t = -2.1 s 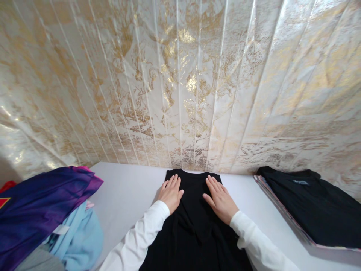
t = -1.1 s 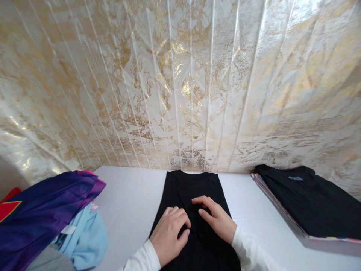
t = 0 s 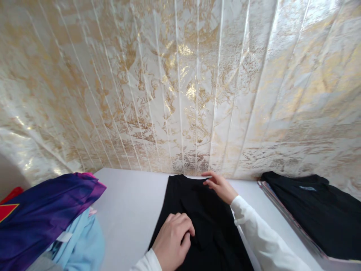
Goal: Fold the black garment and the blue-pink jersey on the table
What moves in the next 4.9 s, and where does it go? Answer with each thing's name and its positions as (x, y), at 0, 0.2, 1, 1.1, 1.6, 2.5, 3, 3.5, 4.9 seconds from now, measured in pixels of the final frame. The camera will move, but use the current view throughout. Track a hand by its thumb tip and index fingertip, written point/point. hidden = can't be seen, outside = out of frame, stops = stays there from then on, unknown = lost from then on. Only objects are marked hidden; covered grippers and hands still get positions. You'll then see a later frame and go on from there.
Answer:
left hand: (184, 235)/(192, 238) (183, 210)/(187, 206) (184, 198)/(191, 192) (185, 196)/(194, 194) (187, 194)/(186, 195) (208, 224)/(202, 199) outside outside outside
right hand: (207, 182)/(201, 176) (226, 179)/(218, 173) (219, 184)/(213, 180) (218, 190)/(210, 186) (212, 234)/(200, 232) (209, 218)/(209, 198) stops

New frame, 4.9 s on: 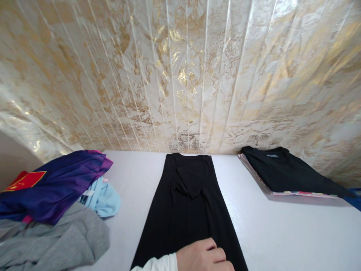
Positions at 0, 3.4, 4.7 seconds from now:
left hand: outside (219, 239)/(223, 224) (204, 187)/(202, 179)

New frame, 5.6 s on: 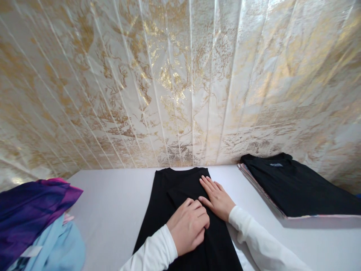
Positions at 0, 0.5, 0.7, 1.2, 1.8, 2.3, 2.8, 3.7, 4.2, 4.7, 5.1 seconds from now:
left hand: (205, 229)/(207, 230) (206, 233)/(209, 235) (206, 234)/(210, 234) (206, 239)/(209, 239) (217, 262)/(216, 258) unknown

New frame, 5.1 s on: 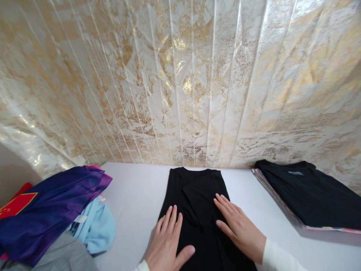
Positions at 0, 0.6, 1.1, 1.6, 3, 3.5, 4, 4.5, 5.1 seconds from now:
left hand: (189, 247)/(183, 214) (192, 186)/(190, 184) (187, 189)/(191, 178) (200, 217)/(204, 216) (222, 211)/(217, 191) (229, 203)/(224, 186) (229, 205)/(222, 185) (189, 185)/(180, 172) (182, 194)/(182, 180)
right hand: (217, 220)/(213, 200) (205, 195)/(206, 181) (208, 193)/(206, 181) (205, 195)/(207, 181) (223, 175)/(215, 168) (222, 169)/(217, 170) (220, 169)/(213, 167) (203, 193)/(207, 179) (206, 204)/(206, 187)

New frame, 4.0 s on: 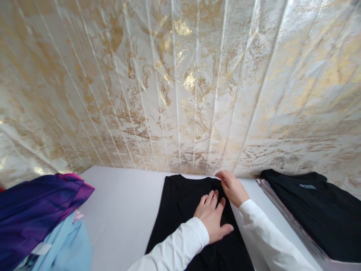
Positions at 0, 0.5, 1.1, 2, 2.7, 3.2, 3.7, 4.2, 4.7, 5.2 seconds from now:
left hand: (236, 229)/(226, 200) (187, 199)/(177, 182) (179, 211)/(179, 193) (171, 248)/(179, 245) (171, 247)/(177, 240) (169, 238)/(176, 244) (197, 262)/(208, 234) (182, 208)/(184, 199) (182, 194)/(183, 191) (182, 198)/(185, 195)
right hand: (223, 180)/(215, 178) (204, 209)/(208, 191) (208, 226)/(207, 202) (201, 265)/(186, 247) (199, 266)/(183, 248) (197, 262)/(185, 255) (213, 221)/(205, 202) (211, 220)/(206, 200) (208, 224)/(206, 201) (208, 222)/(207, 199)

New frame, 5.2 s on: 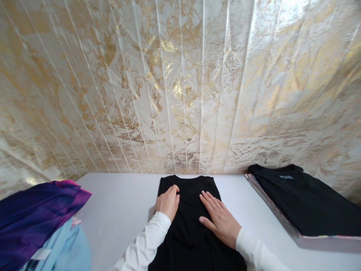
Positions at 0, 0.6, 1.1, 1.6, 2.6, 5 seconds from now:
black T-shirt: (192, 227) (192, 227) (192, 227) (192, 227) (192, 227) (196, 263)
left hand: (177, 196)/(179, 193) (176, 199)/(180, 192) (195, 236)/(198, 238) (204, 250)/(202, 239) (174, 227)/(178, 205) outside
right hand: (200, 216)/(200, 196) (201, 187)/(195, 186) (200, 188)/(194, 186) (198, 188)/(193, 186) (204, 210)/(202, 190) unknown

